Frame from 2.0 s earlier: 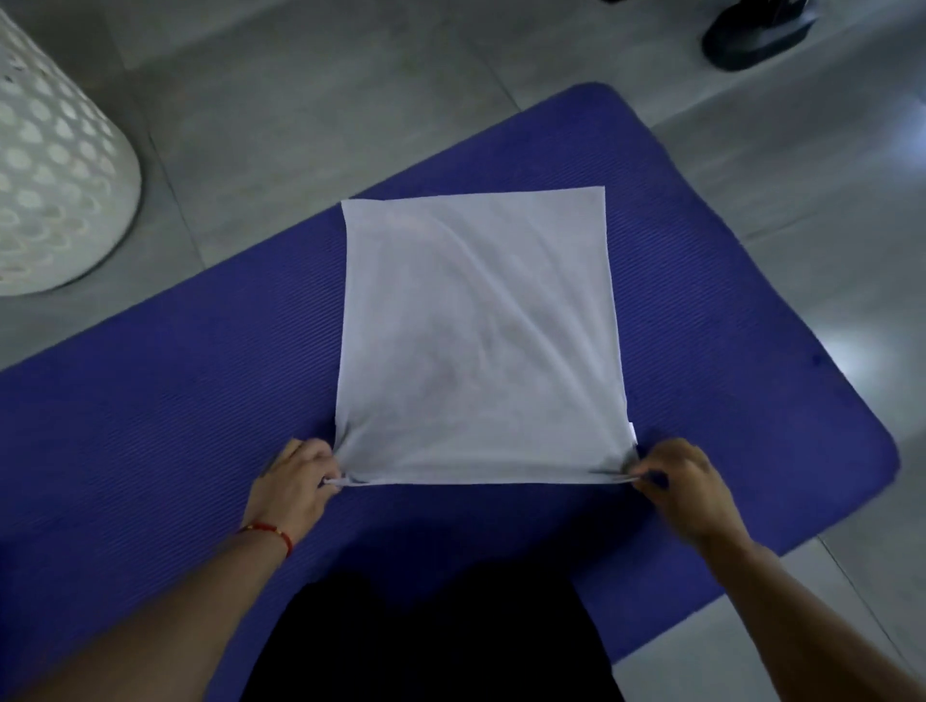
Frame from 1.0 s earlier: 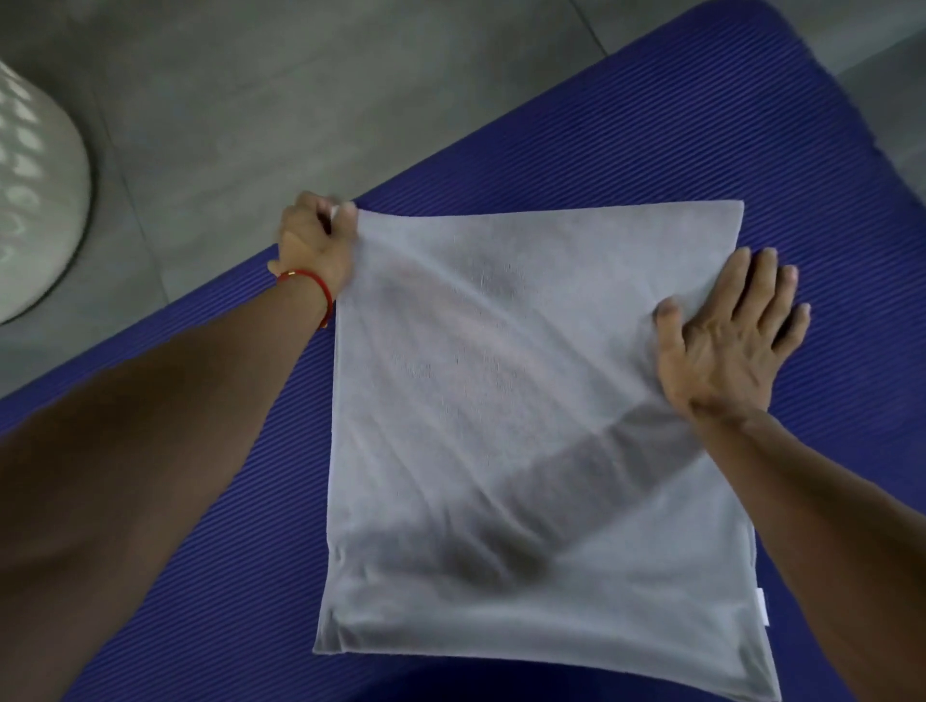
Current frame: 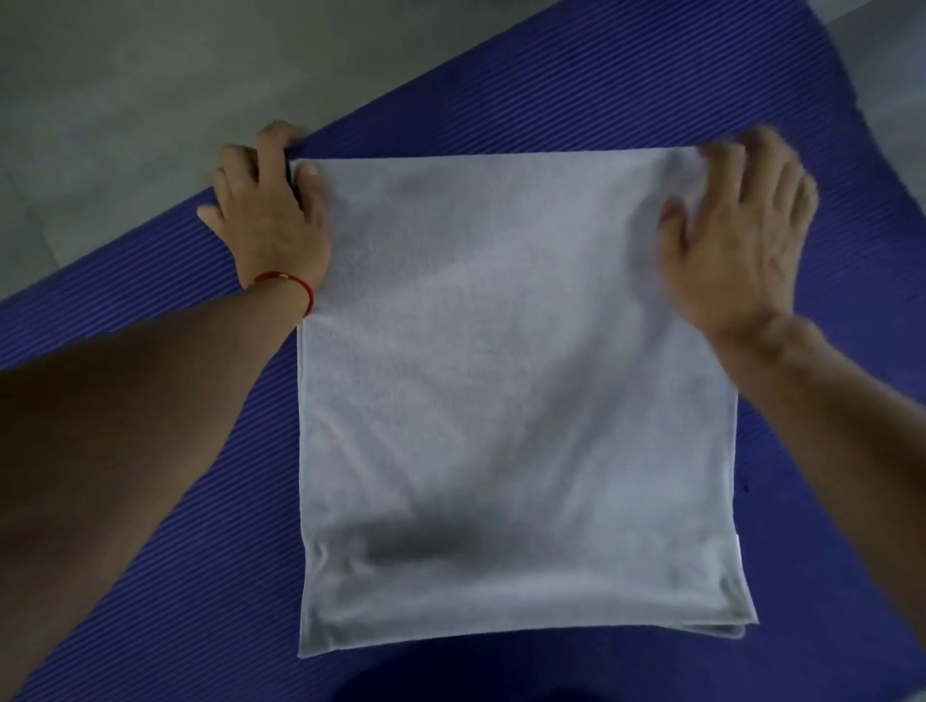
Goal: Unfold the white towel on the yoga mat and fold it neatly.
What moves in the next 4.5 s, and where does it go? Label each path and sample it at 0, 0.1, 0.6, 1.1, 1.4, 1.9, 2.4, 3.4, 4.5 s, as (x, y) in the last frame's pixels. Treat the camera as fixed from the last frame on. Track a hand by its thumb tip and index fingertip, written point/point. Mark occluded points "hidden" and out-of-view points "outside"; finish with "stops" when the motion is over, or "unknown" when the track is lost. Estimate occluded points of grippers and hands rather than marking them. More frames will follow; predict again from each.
white towel: (518, 391) (519, 387) (527, 388) (527, 388) (527, 388) (533, 408) (521, 509) (507, 355) (514, 339)
left hand: (298, 167)/(286, 142) (301, 169)/(291, 138) (416, 501)/(402, 440) (459, 622)/(456, 544) (428, 617)/(459, 548) (302, 640)/(334, 621) outside (297, 243)/(290, 275) (262, 462)/(222, 408)
right hand: (676, 204)/(716, 158) (630, 328)/(667, 266) (621, 360)/(667, 302) (598, 647)/(581, 589) (642, 612)/(621, 572) (700, 639)/(681, 615) outside (708, 250)/(723, 264) (697, 361)/(708, 395)

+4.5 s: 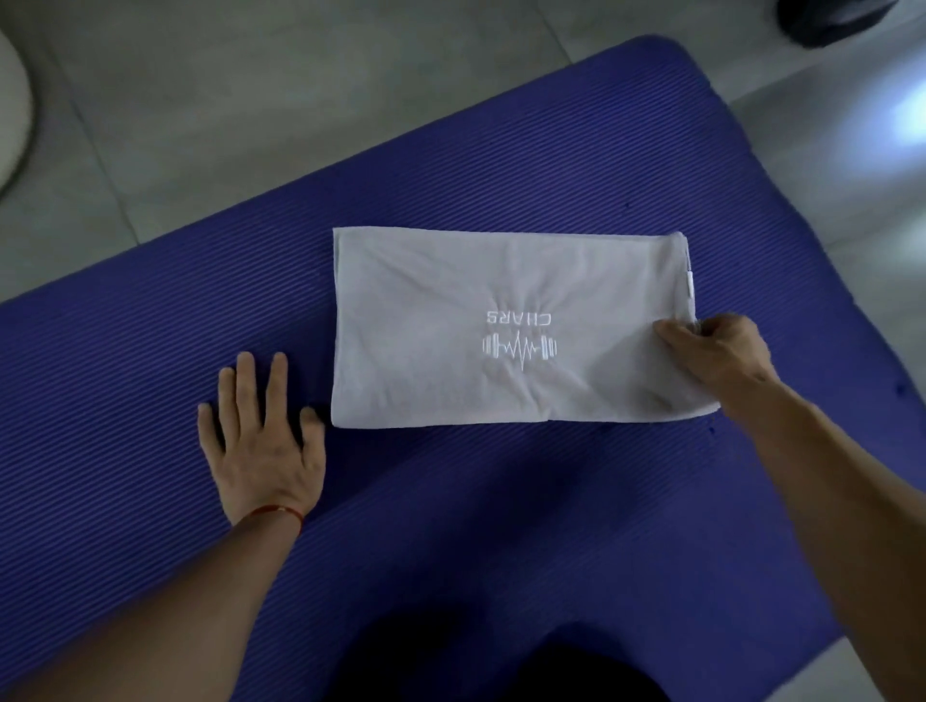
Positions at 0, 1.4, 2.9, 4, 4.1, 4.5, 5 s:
white towel: (514, 327) (443, 317) (511, 450) (506, 424) (506, 426) (506, 420) (538, 381)
left hand: (303, 411)/(271, 362) (301, 410)/(270, 361) (444, 487)/(422, 501) (416, 402)/(397, 411) (412, 405)/(392, 406) (412, 401)/(398, 398) (413, 399)/(400, 399)
right hand: (664, 319)/(675, 350) (458, 268)/(497, 221) (590, 487)/(579, 444) (559, 399)/(598, 363) (494, 435)/(523, 370) (574, 414)/(651, 393) (547, 387)/(569, 379)

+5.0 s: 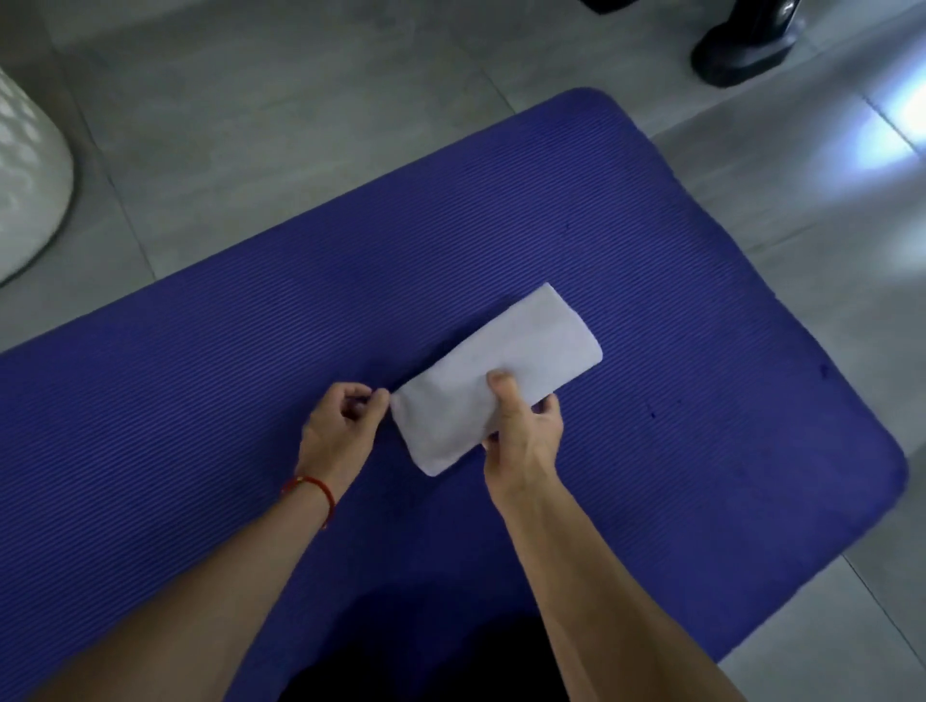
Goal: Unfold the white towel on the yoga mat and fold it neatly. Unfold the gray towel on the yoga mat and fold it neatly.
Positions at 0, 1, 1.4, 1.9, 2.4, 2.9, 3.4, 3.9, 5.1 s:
white towel: (495, 376) (545, 152) (571, 159) stops
gray towel: hidden hidden hidden hidden hidden outside outside outside (62, 634)
left hand: (383, 391)/(374, 394) (375, 316)/(356, 277) (375, 308)/(355, 268) (368, 564)/(318, 489) (366, 595)/(317, 510) outside/(320, 644) outside outside unknown
right hand: (487, 371)/(511, 367) (497, 149)/(565, 100) (483, 302)/(529, 255) (456, 462)/(490, 401) (452, 459)/(487, 398) (477, 577)/(505, 519) outside/(396, 604) outside outside

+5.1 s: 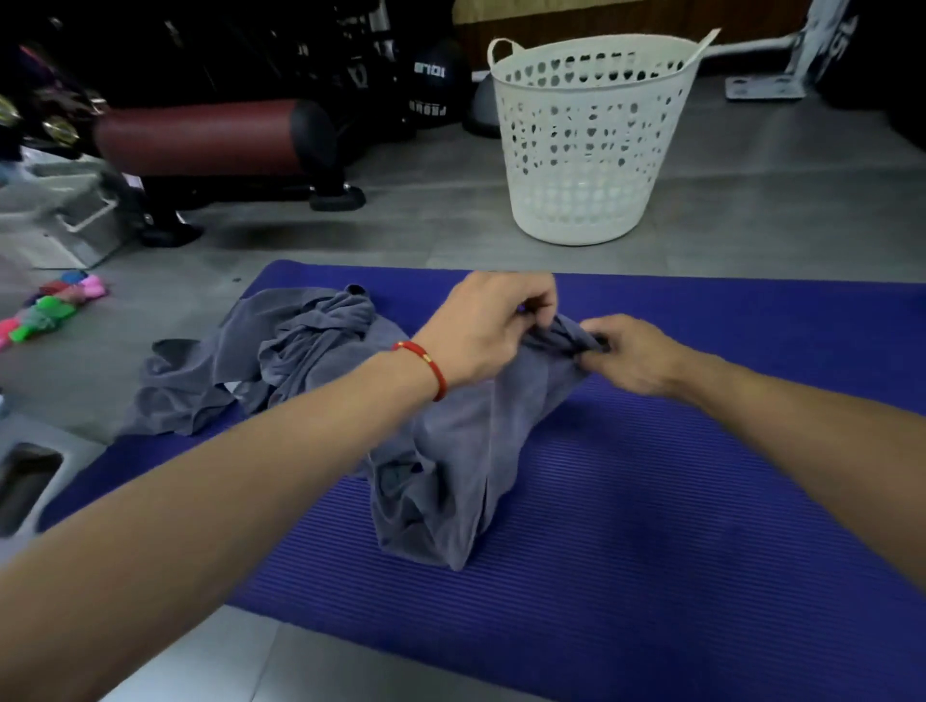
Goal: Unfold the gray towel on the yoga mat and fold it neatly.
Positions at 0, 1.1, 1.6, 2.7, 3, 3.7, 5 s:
gray towel: (470, 427) (614, 414) (631, 475) (695, 446) (704, 434) (743, 431) (765, 510)
left hand: (515, 322)/(535, 323) (516, 334)/(525, 340) (564, 399)/(566, 402) (562, 472)/(568, 436) (534, 475)/(537, 462) (600, 480)/(597, 447) (765, 316)/(791, 312)
right hand: (576, 358)/(579, 362) outside (750, 476)/(716, 426) (753, 392)/(730, 387) (761, 360)/(741, 360) (861, 327)/(828, 333) outside

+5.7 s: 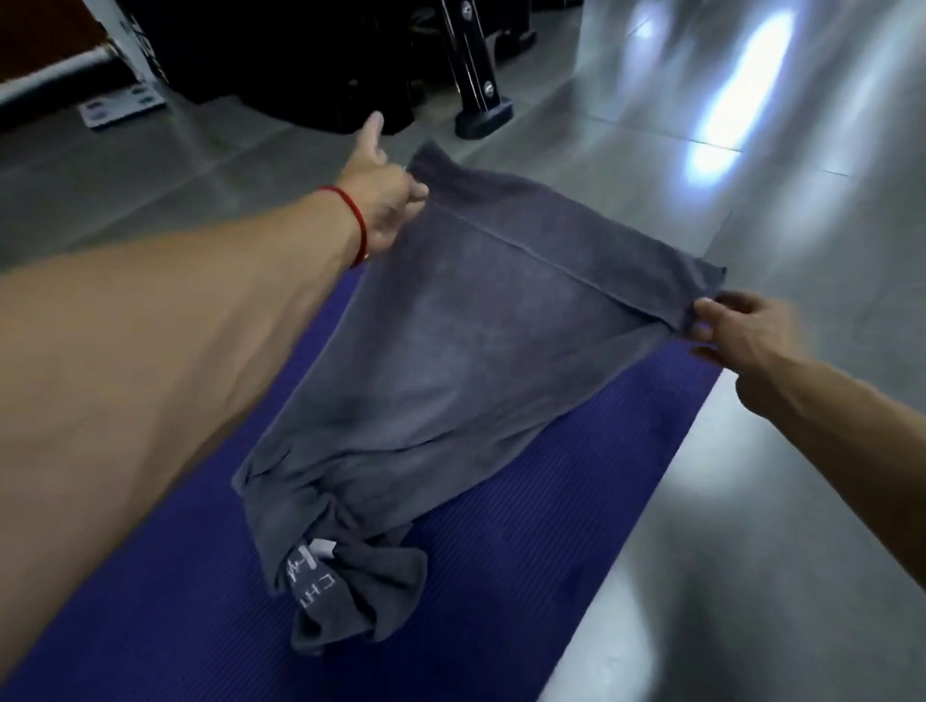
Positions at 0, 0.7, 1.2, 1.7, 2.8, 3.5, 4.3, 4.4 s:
gray towel: (441, 369) (415, 430) (337, 507) (354, 498) (227, 547) (146, 586) (251, 596) (277, 577)
left hand: (415, 205)/(396, 130) (292, 604)/(258, 547) outside outside outside outside outside outside
right hand: (692, 295)/(690, 302) (378, 635)/(336, 579) outside (320, 696)/(292, 668) outside outside outside outside

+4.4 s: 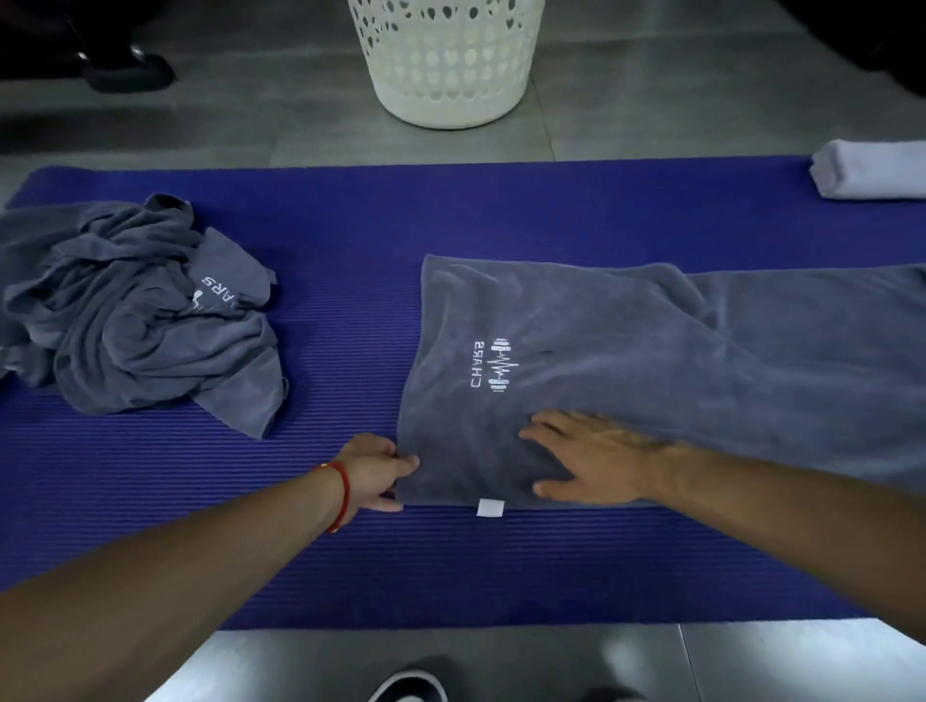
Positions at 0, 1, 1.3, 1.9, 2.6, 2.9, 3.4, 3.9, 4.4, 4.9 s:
gray towel: (716, 379) (703, 393) (696, 391) (681, 394) (692, 399) (697, 405) (717, 415) (717, 415) (722, 402) (730, 383)
left hand: (418, 458)/(414, 467) (431, 321)/(416, 295) (434, 280)/(431, 287) (462, 315)/(449, 275) (534, 531)/(559, 482) (453, 535)/(470, 504) (418, 521)/(486, 491) (473, 515)/(480, 511) (778, 423)/(799, 388) (772, 413)/(780, 375)
right hand: (534, 484)/(522, 426) (545, 474)/(531, 421) (550, 466)/(529, 416) (635, 503)/(625, 455) (801, 536)/(774, 497) (775, 570)/(765, 528) (714, 550)/(698, 503) (774, 562)/(756, 521) outside outside

